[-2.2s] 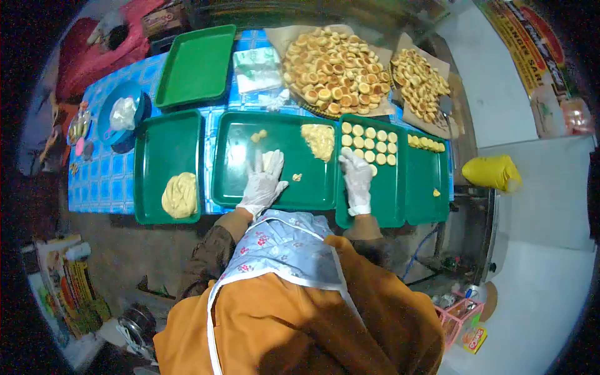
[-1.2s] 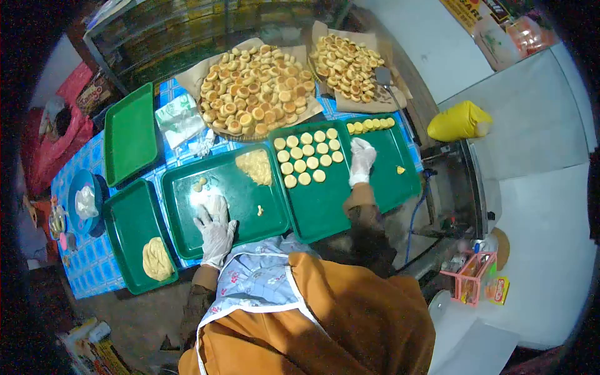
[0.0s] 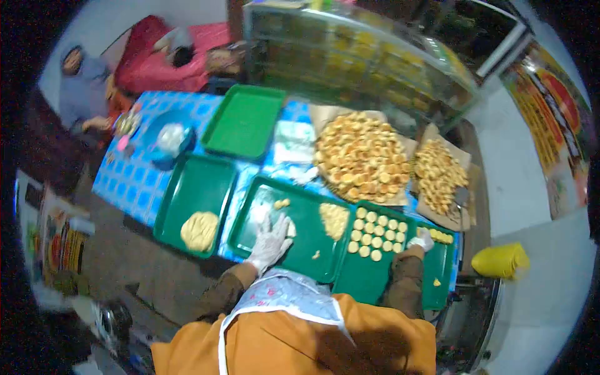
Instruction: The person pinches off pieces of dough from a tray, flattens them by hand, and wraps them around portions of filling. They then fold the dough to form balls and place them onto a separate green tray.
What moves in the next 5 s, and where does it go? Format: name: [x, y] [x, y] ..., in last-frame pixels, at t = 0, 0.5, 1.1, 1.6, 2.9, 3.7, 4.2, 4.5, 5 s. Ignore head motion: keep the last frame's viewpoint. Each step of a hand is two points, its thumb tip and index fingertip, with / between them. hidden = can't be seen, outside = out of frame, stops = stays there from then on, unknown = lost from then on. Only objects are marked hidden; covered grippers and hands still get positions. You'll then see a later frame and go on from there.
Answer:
yellow filling portion: [420, 232] [399, 220] [300, 224] [311, 228] [285, 224] [287, 224] [288, 226] [285, 228] [287, 231]
left hand: [291, 243]/[286, 220] [269, 228]/[267, 224] [284, 236]/[281, 219] [296, 241]/[289, 217] [277, 224]/[275, 225] [279, 227]/[281, 228] [285, 222]/[287, 213] [283, 222]/[280, 210] [281, 223]/[285, 219]
right hand: [423, 227]/[419, 231] [397, 223]/[396, 217] [303, 225]/[301, 219] [316, 229]/[314, 223] [285, 227]/[288, 219] [287, 225]/[287, 220] [299, 221]/[294, 220] [294, 225]/[289, 223] [291, 233]/[292, 218]

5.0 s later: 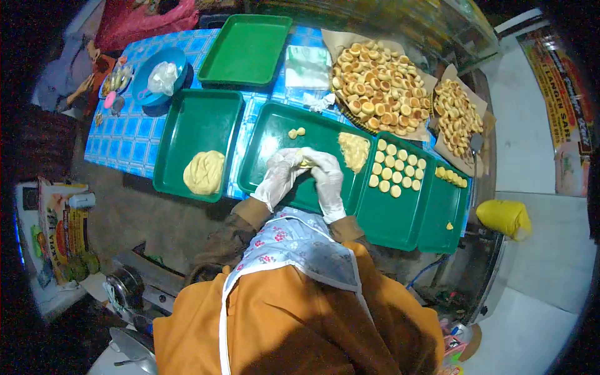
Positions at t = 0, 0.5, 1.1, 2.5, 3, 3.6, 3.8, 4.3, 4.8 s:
flattened pale dough wrapper: [306, 165] [310, 166] [314, 171] [320, 175] [321, 176] [311, 174] [307, 166] [301, 167] [297, 167]
left hand: [299, 155]/[303, 150] [303, 161]/[308, 155] [305, 163]/[310, 159] [319, 173]/[323, 160] [319, 171]/[324, 163] [311, 164]/[318, 160] [304, 162]/[310, 151] [295, 156]/[306, 154] [295, 160]/[302, 152]
right hand: [312, 165]/[313, 148] [315, 166]/[318, 159] [325, 169]/[321, 167] [329, 176]/[326, 168] [325, 178]/[325, 162] [314, 177]/[315, 156] [304, 170]/[314, 144] [324, 149]/[298, 142] [302, 167]/[302, 156]

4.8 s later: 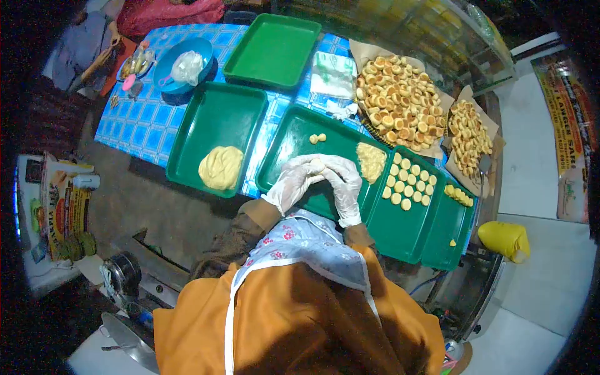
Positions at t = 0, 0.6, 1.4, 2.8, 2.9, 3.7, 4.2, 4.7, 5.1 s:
flattened pale dough wrapper: [319, 172] [322, 170] [317, 176] [324, 158] [321, 158] [320, 164] [322, 162] stops
left hand: [317, 165]/[324, 157] [320, 171]/[327, 161] [314, 169]/[322, 163] [311, 150]/[324, 143] [311, 151]/[321, 143] [322, 153]/[330, 149] [326, 163]/[333, 159] [314, 149]/[325, 143] [323, 161]/[328, 147]
right hand: [324, 173]/[326, 162] [321, 177]/[327, 158] [326, 177]/[329, 159] [358, 153]/[351, 124] [357, 160]/[354, 129] [313, 177]/[344, 144] [315, 178]/[340, 146] [322, 177]/[343, 149] [327, 177]/[344, 150]

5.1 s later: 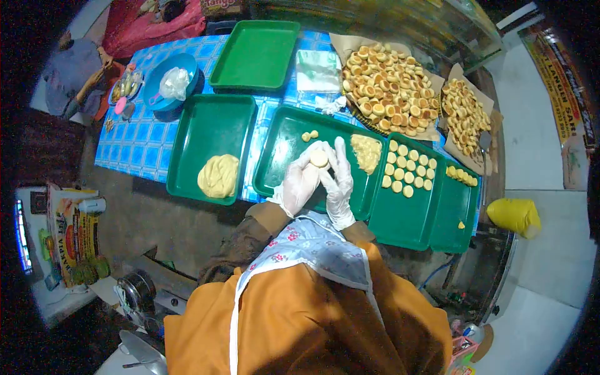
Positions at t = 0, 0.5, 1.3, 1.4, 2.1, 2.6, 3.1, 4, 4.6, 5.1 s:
flattened pale dough wrapper: [319, 158] [320, 162] [335, 165] [331, 165] [333, 158] [329, 159] [331, 170] [328, 165] [324, 164] [321, 164]
left hand: [315, 157]/[319, 143] [308, 152]/[319, 138] [328, 163]/[333, 157] [329, 165]/[332, 159] [324, 153]/[332, 145] [323, 156]/[327, 146] [326, 164]/[331, 160] stops
right hand: [319, 172]/[334, 144] [322, 169]/[331, 139] [369, 145]/[359, 126] [367, 147]/[358, 127] [335, 165]/[334, 159] [335, 169]/[334, 159] [338, 175]/[335, 164] [333, 172]/[335, 162] [332, 174]/[333, 166] [331, 173]/[331, 165]

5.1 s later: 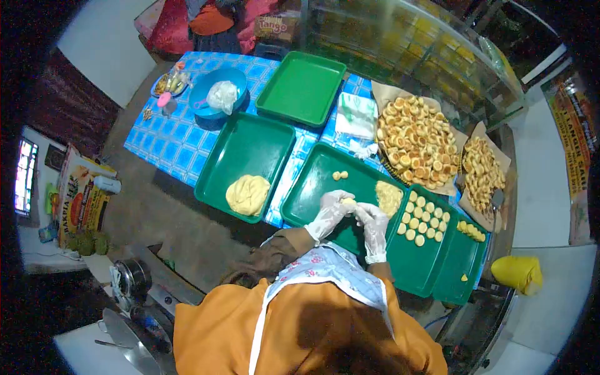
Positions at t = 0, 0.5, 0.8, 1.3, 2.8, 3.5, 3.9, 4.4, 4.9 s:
flattened pale dough wrapper: [348, 203] [347, 204] [344, 201] [342, 205] [351, 207] [341, 189] [339, 177] [344, 183] [349, 192]
left hand: [354, 206]/[353, 199] [353, 207]/[351, 201] [349, 204]/[348, 196] [347, 208]/[347, 200] [349, 203]/[354, 199] [340, 176]/[348, 174] [345, 190]/[347, 183] [339, 184]/[342, 169] [343, 185]/[350, 177]
right hand: [355, 212]/[356, 205] [355, 212]/[358, 214] [350, 210]/[353, 209] [368, 210]/[363, 212] [356, 212]/[356, 198] [348, 199]/[349, 182] [354, 172]/[353, 149] [340, 197]/[360, 168] [348, 204]/[362, 177]

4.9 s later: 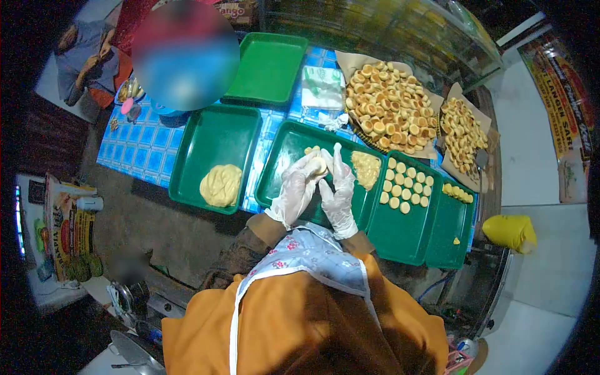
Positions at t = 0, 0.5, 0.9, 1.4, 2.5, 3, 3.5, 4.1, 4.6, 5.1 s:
flattened pale dough wrapper: [321, 168] [318, 177] [324, 178] [318, 179] [326, 179] [327, 185] [317, 181] [316, 181] [317, 180] [314, 184]
left hand: [313, 161]/[320, 151] [314, 165]/[321, 162] [322, 167]/[332, 163] [315, 170]/[322, 163] [317, 170]/[329, 160] [335, 194]/[336, 185] [312, 173]/[317, 174] [313, 172]/[317, 175] [312, 171]/[315, 162] [313, 181]/[321, 177]
right hand: [321, 181]/[332, 150] [324, 189]/[340, 154] [329, 188]/[333, 162] [331, 190]/[348, 161] [328, 192]/[339, 166] [330, 185]/[341, 169] [324, 181]/[325, 171] [322, 179]/[326, 166] [326, 174]/[329, 160] [313, 190]/[316, 169]

